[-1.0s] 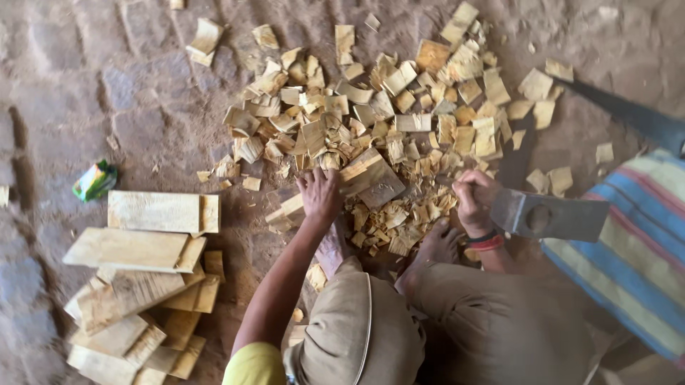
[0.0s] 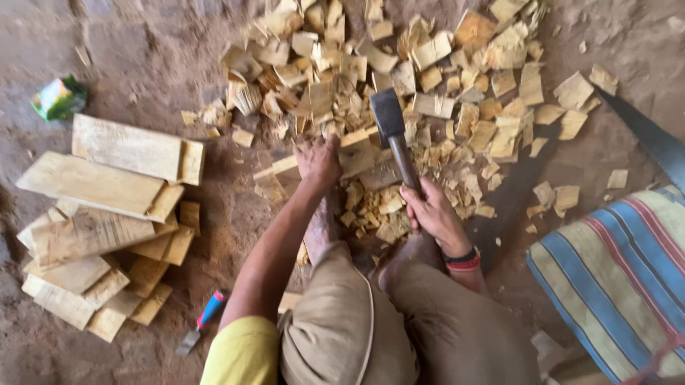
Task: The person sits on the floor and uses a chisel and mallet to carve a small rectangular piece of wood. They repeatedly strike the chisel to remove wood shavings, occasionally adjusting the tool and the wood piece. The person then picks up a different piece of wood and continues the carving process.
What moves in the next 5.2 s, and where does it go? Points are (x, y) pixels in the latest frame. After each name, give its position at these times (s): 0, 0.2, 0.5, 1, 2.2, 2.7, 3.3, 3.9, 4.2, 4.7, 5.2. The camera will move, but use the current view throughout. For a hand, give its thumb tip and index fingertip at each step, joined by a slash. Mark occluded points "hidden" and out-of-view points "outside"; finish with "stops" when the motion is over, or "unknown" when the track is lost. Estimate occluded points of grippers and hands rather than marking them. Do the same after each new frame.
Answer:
iron adze with wooden handle: (399, 148) (405, 143) (457, 104) (479, 97) (507, 106) (425, 125) (447, 123) (473, 109) (433, 133) (503, 123) (511, 114)
left hand: (329, 164)/(335, 142) (328, 161)/(335, 140) (337, 165)/(336, 144) (331, 167)/(336, 145) (335, 168)/(336, 140) (334, 168)/(336, 143) (331, 166)/(337, 142) (338, 164)/(339, 134) (338, 165)/(338, 132) (341, 166)/(339, 134) (343, 154)/(343, 129)
right hand: (405, 191)/(404, 192) (414, 185)/(412, 187) (462, 160)/(451, 170) (477, 148)/(469, 159) (493, 144)/(483, 160) (444, 177)/(441, 187) (455, 172)/(452, 183) (474, 162)/(467, 177) (435, 168)/(431, 184) (483, 157)/(472, 169) (495, 157)/(487, 170)

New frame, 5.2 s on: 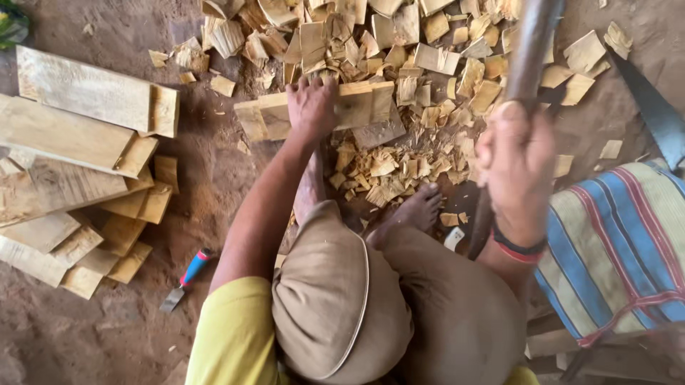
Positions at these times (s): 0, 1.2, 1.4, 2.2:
iron adze with wooden handle: (526, 70) (511, 64) (405, 96) (422, 108)
left hand: (333, 109)/(335, 80) (329, 126)/(319, 92) (329, 127)/(323, 94) (333, 124)/(327, 94)
right hand: (502, 118)/(490, 132) (493, 116)/(471, 134) (416, 136)/(410, 151) (425, 145)/(419, 158)

